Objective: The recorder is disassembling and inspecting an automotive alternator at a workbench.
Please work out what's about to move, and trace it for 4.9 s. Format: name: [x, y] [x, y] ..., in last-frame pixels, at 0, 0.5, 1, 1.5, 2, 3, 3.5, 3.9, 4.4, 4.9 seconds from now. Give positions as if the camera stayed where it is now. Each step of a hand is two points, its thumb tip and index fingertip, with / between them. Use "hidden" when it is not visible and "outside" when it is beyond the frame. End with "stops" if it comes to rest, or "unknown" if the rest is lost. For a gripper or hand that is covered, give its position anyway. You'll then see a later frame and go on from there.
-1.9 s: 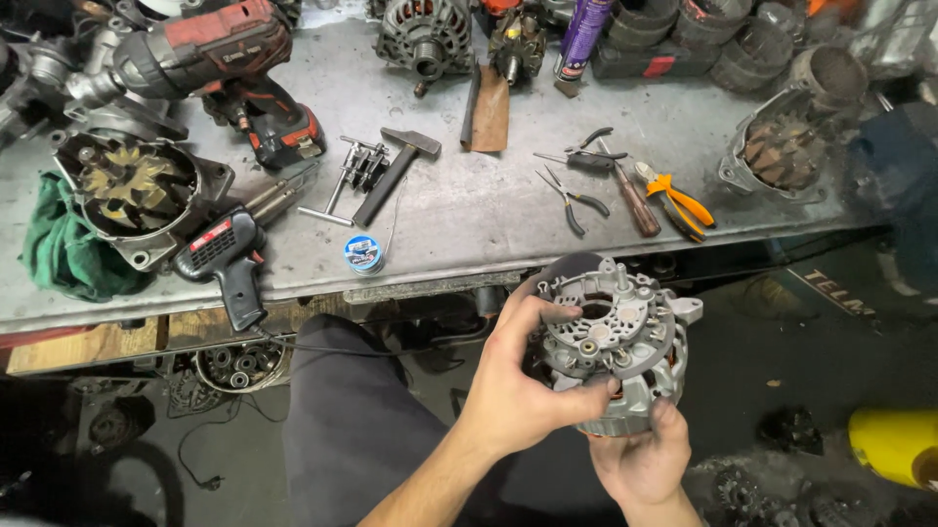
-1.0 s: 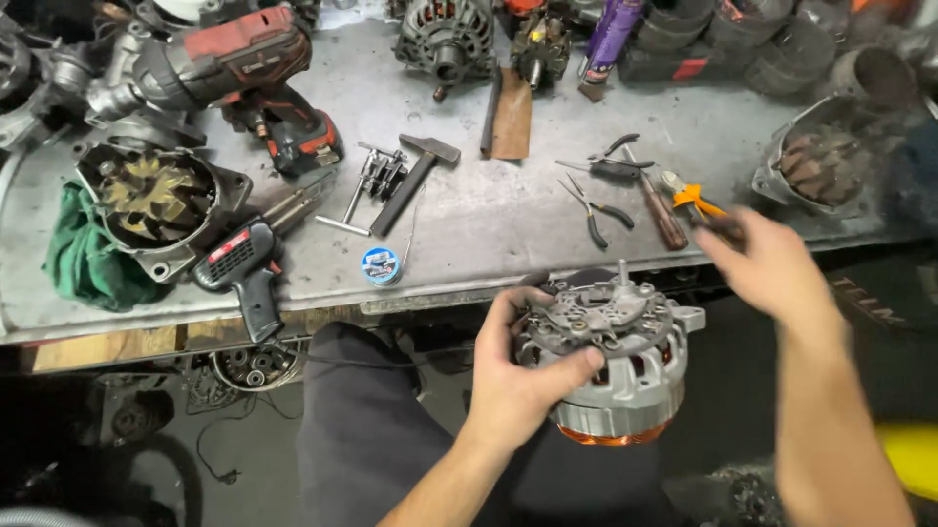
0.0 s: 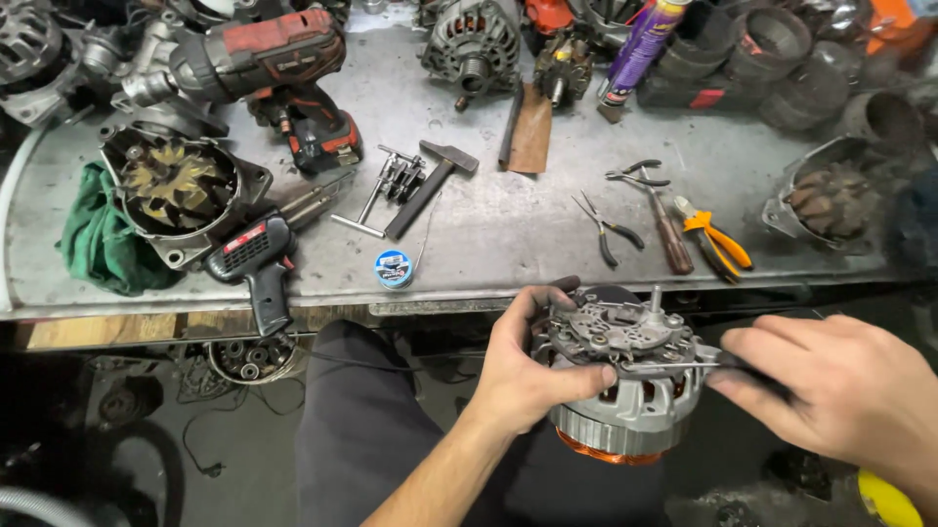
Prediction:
silver alternator housing with copper stator and rectifier: [623, 372] [630, 382] [634, 381] [632, 385] [640, 384] [632, 370] [639, 375] [646, 378] [642, 380] [631, 383]
black-handled screwdriver: [728, 366] [721, 390] [713, 395] [717, 390] [684, 489] [776, 498] [718, 428] [713, 417] [691, 419] [676, 430]
left hand: [601, 384]/[571, 312] [613, 400]/[582, 325] [622, 408]/[588, 331] [622, 409]/[590, 351] [627, 422]/[599, 352] [578, 350]/[565, 305] [590, 346]/[597, 317] [597, 353]/[602, 323] [596, 356]/[604, 323] [583, 369]/[594, 339]
right hand: [725, 379]/[733, 345] [717, 384]/[737, 372] [718, 390]/[749, 392] [711, 394]/[748, 395] [653, 456]/[689, 380] [727, 473]/[746, 383] [724, 416]/[694, 365] [748, 423]/[711, 368] [727, 422]/[695, 377] [710, 423]/[678, 385]

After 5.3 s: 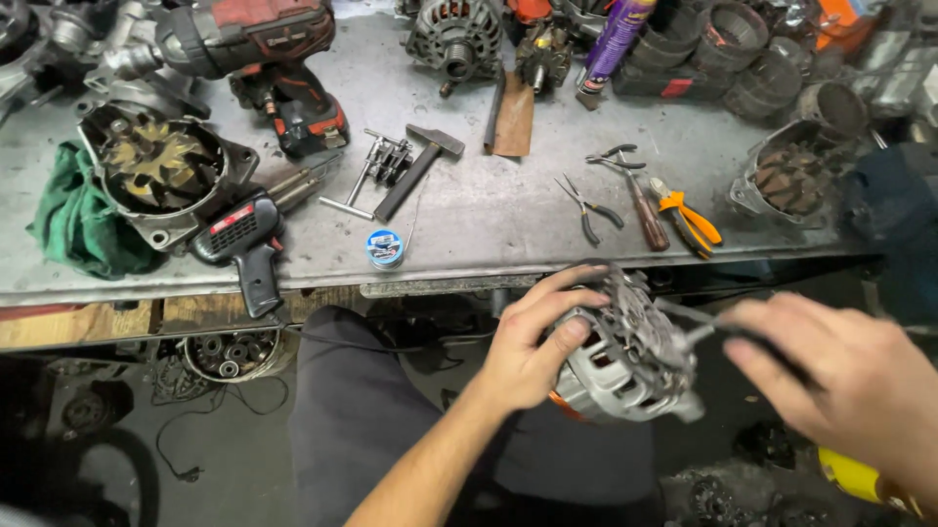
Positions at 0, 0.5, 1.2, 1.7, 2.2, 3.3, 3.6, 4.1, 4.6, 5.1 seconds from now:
silver alternator housing with copper stator and rectifier: [620, 347] [620, 342] [617, 355] [605, 349] [596, 343] [597, 338] [595, 333] [590, 327] [603, 349] [609, 356]
black-handled screwdriver: [733, 331] [695, 372] [678, 418] [727, 379] [674, 338] [727, 335] [696, 314] [674, 295] [714, 318] [702, 320]
left hand: [588, 327]/[605, 304] [585, 278]/[562, 269] [611, 333]/[607, 281] [604, 296]/[610, 283] [621, 300]/[620, 284] [632, 274]/[623, 276] [619, 252]/[617, 260] [614, 272]/[608, 246] [648, 312]/[638, 274] [653, 346]/[639, 294]
right hand: [738, 355]/[730, 316] [646, 430]/[668, 285] [634, 415]/[701, 358] [725, 414]/[698, 345] [702, 380]/[644, 338] [766, 339]/[702, 316] [657, 361]/[647, 251] [643, 336]/[627, 253] [677, 357]/[659, 271] [702, 375]/[653, 291]

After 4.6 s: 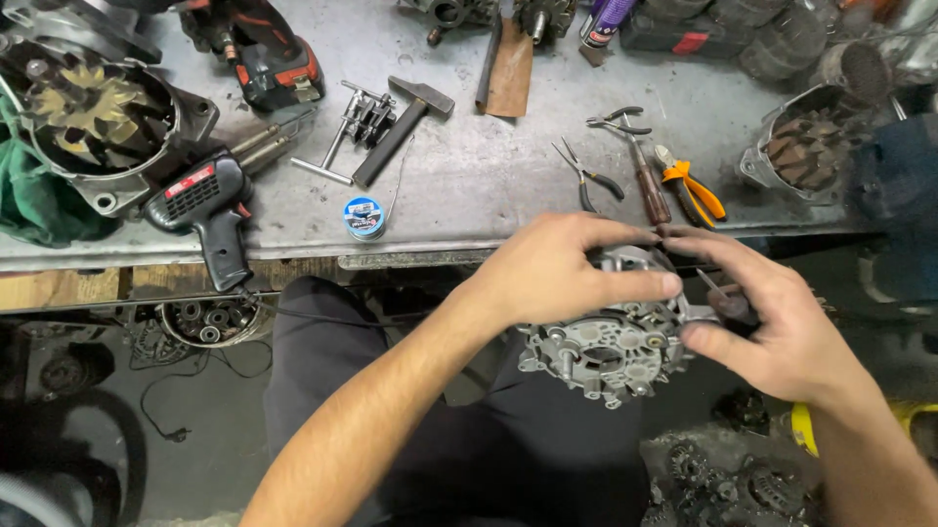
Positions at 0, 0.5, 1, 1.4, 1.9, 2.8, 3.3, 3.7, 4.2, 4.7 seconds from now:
silver alternator housing with copper stator and rectifier: [605, 328] [610, 335] [620, 345] [621, 343] [620, 350] [622, 353] [625, 355] [621, 356] [615, 355] [609, 353]
black-handled screwdriver: [727, 300] [709, 300] [695, 320] [698, 320] [698, 333] [697, 325] [748, 365] [725, 390] [719, 379] [707, 359]
left hand: [661, 292]/[650, 249] [664, 330]/[650, 271] [660, 340]/[662, 279] [673, 350]/[659, 282] [665, 358]/[662, 269] [679, 361]/[659, 292] [686, 356]/[653, 291] [686, 350]/[653, 292] [689, 344]/[645, 289] [690, 340]/[659, 286]
right hand: [684, 340]/[671, 246] [705, 357]/[658, 267] [716, 396]/[640, 283] [711, 362]/[655, 279] [676, 317]/[648, 288] [687, 394]/[657, 307] [758, 397]/[741, 334] [760, 430]/[717, 378] [746, 399]/[698, 375] [739, 387]/[703, 374]

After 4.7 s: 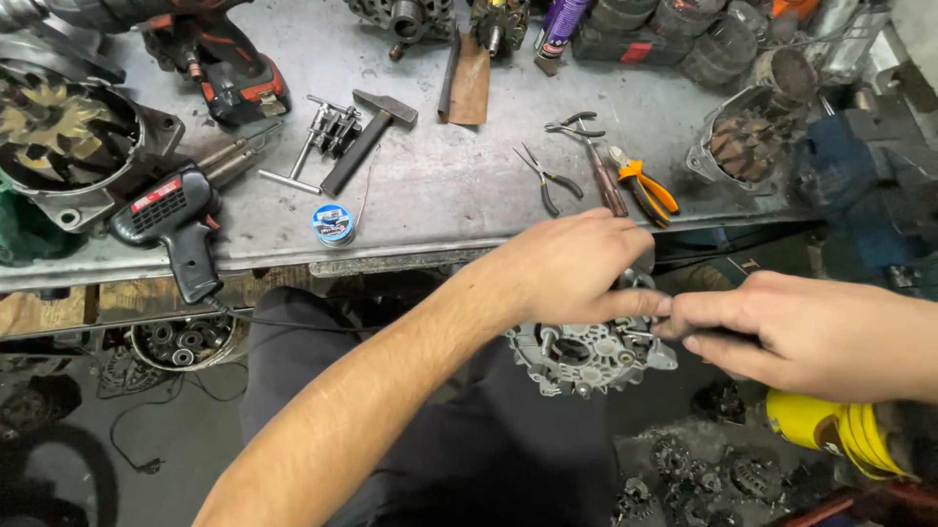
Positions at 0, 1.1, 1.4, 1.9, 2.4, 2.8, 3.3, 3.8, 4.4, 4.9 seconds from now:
silver alternator housing with copper stator and rectifier: [586, 329] [594, 324] [587, 323] [586, 322] [593, 317] [602, 322] [603, 334] [627, 345] [620, 341] [621, 356]
black-handled screwdriver: [677, 331] [701, 305] [682, 317] [675, 327] [686, 312] [691, 326] [695, 348] [746, 392] [707, 373] [691, 405]
left hand: [658, 310]/[628, 265] [673, 280]/[630, 250] [678, 292]/[628, 257] [670, 296]/[633, 263] [673, 274]/[636, 249] [674, 279]/[657, 258] [641, 285]/[641, 266] [658, 302]/[647, 275] [644, 283]/[635, 269] [640, 326]/[637, 283]
right hand: [707, 353]/[675, 346] [732, 316]/[695, 316] [739, 319]/[686, 321] [736, 337]/[684, 332] [659, 358]/[658, 268] [656, 371]/[641, 305] [673, 397]/[644, 303] [745, 408]/[735, 381] [723, 392]/[703, 367] [700, 422]/[654, 296]

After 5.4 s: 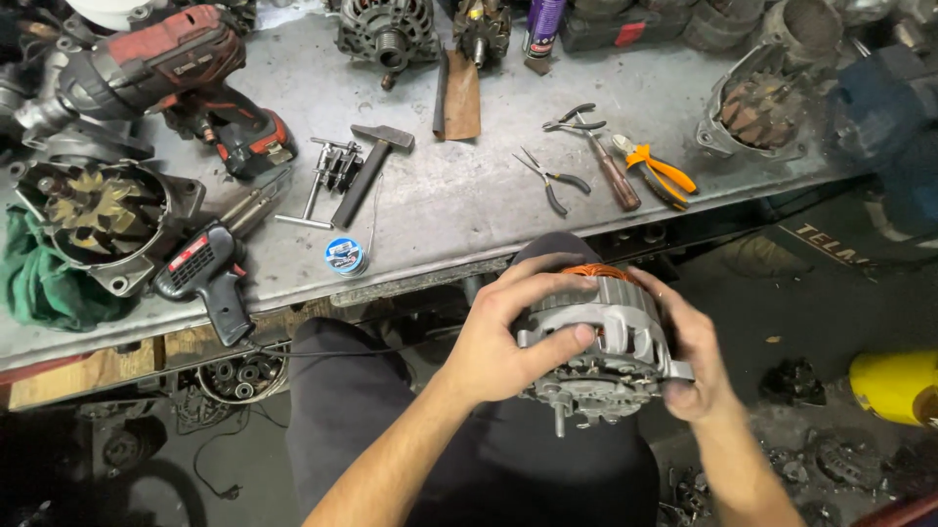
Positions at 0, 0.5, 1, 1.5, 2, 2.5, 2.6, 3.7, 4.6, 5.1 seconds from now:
silver alternator housing with copper stator and rectifier: [598, 344] [583, 342] [576, 338] [574, 313] [583, 276] [581, 275] [580, 274] [574, 276] [561, 275] [578, 263]
black-handled screwdriver: [677, 373] [641, 336] [630, 304] [624, 267] [610, 214] [593, 220] [593, 219] [620, 233] [607, 232] [685, 242]
left hand: [592, 336]/[592, 284] [586, 320]/[590, 277] [578, 285]/[589, 260] [570, 244]/[578, 239] [558, 193]/[555, 220] [532, 201]/[544, 224] [531, 202]/[543, 221] [565, 203]/[581, 187] [581, 200]/[587, 182] [598, 372]/[601, 226]
right hand: [672, 404]/[631, 270] [696, 375]/[616, 335] [687, 339]/[610, 304] [668, 289]/[608, 258] [630, 226]/[604, 203] [607, 235]/[583, 201] [608, 237]/[581, 202] [618, 227]/[588, 228] [618, 233]/[590, 268] [680, 265]/[664, 256]

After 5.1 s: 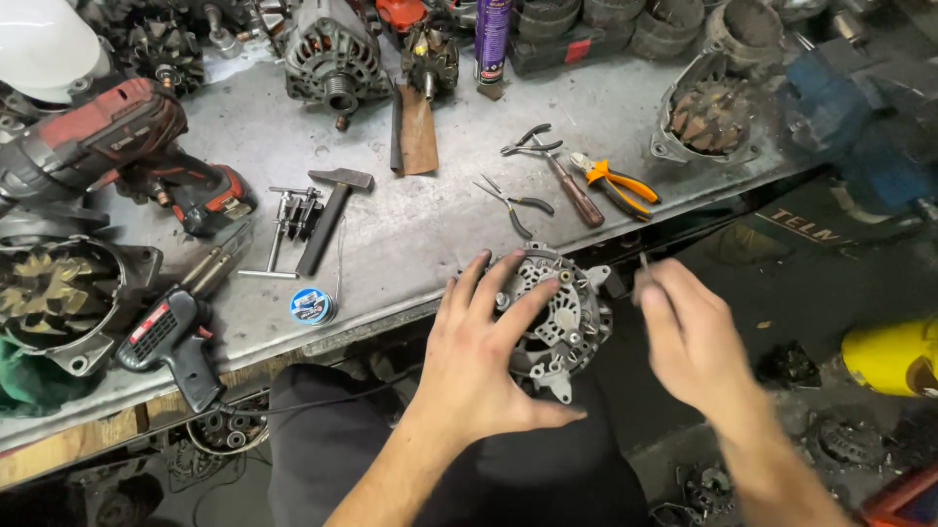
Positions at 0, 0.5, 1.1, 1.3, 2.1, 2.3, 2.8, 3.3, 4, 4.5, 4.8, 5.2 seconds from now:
silver alternator housing with copper stator and rectifier: [542, 315] [553, 327] [554, 331] [557, 328] [555, 323] [555, 322] [558, 327] [546, 320] [542, 321] [536, 327] [547, 378] [557, 334]
black-handled screwdriver: [646, 278] [637, 354] [628, 342] [633, 357] [633, 339] [641, 342] [639, 354] [644, 366] [625, 376] [603, 387] [870, 249] hidden
left hand: [574, 422]/[559, 279] [571, 421]/[573, 294] [574, 418]/[579, 298] [573, 421]/[579, 297] [570, 415]/[576, 297] [576, 414]/[579, 299] [576, 417]/[584, 309] [573, 415]/[570, 312] [569, 408]/[566, 307] [568, 414]/[561, 311] [568, 467]/[577, 382] [551, 437]/[577, 323]
right hand: [644, 303]/[629, 292] [643, 369]/[647, 359] [615, 369]/[650, 360] [622, 378]/[659, 361] [633, 345]/[653, 343] [636, 354]/[653, 361] [641, 354]/[677, 349] [653, 379]/[645, 387] [629, 384]/[641, 406] [609, 388]/[600, 417] [856, 257]/[838, 282] [641, 332]/[619, 286]

